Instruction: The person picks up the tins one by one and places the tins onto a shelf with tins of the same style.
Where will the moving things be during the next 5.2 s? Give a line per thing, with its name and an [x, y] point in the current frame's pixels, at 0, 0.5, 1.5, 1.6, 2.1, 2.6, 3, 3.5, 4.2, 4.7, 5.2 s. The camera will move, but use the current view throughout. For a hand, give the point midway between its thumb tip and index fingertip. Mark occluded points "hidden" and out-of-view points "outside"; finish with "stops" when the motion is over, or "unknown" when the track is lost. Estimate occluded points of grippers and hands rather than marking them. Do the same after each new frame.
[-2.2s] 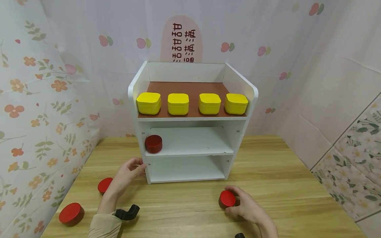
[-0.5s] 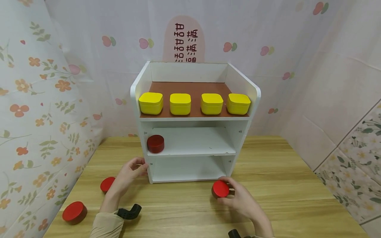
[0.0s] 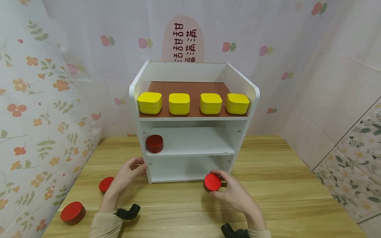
round red tin: [212, 183] [204, 173] [190, 148] [188, 146] [182, 140] [179, 140] [177, 140] stops
right hand: [212, 184] [203, 174] [189, 148] [187, 147] [181, 141] [178, 140] [176, 140] [177, 141] [176, 141] [175, 141] [182, 142]

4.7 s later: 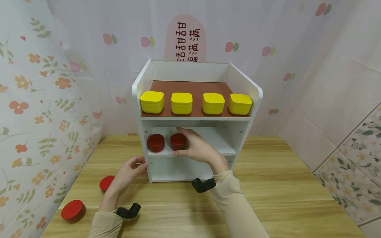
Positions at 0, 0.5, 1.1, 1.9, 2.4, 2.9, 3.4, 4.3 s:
right hand: [176, 140] [183, 142] [209, 147] [242, 158] [241, 157] [237, 162] stops

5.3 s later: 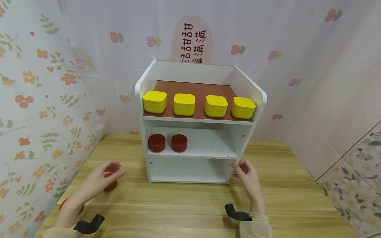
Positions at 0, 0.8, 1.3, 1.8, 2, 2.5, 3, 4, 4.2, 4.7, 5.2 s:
round red tin: [71, 208] [71, 208] [71, 208] [72, 207] [72, 207] [72, 206] [80, 197] [133, 175] [145, 173] [165, 166] [183, 152]
left hand: [124, 170] [84, 191] [79, 196] [76, 204] [75, 204] [75, 203] [85, 195] [139, 176] [150, 173] [171, 168] [189, 155]

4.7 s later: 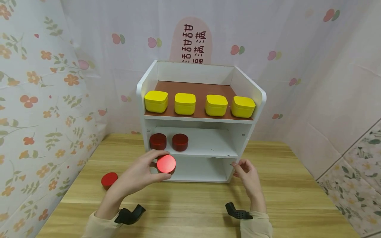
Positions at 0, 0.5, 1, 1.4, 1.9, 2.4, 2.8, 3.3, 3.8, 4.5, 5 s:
round red tin: [166, 165] [184, 150] [197, 140] [202, 138] [205, 140] [206, 142] stops
left hand: [172, 166] [190, 153] [203, 141] [207, 139] [210, 141] [211, 142] [209, 142] [211, 139] [216, 142] [190, 155] [156, 162]

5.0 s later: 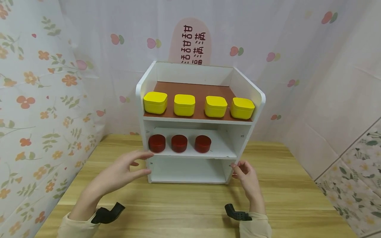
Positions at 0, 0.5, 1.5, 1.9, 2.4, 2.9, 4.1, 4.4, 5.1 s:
round red tin: [108, 183] [108, 183] [108, 183] [109, 183] [109, 183] [110, 182] [127, 174] [134, 172] [157, 171]
left hand: [155, 164] [129, 173] [111, 179] [110, 178] [111, 181] [112, 181] [131, 172] [138, 171] [161, 172]

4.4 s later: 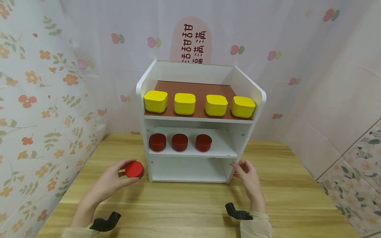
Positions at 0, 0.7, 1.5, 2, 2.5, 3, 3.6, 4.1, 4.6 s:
round red tin: [135, 171] [157, 170] [190, 160] [212, 149] [222, 142] [229, 139] [231, 140] [232, 143] [231, 144]
left hand: [139, 169] [162, 171] [196, 163] [217, 151] [228, 144] [234, 141] stops

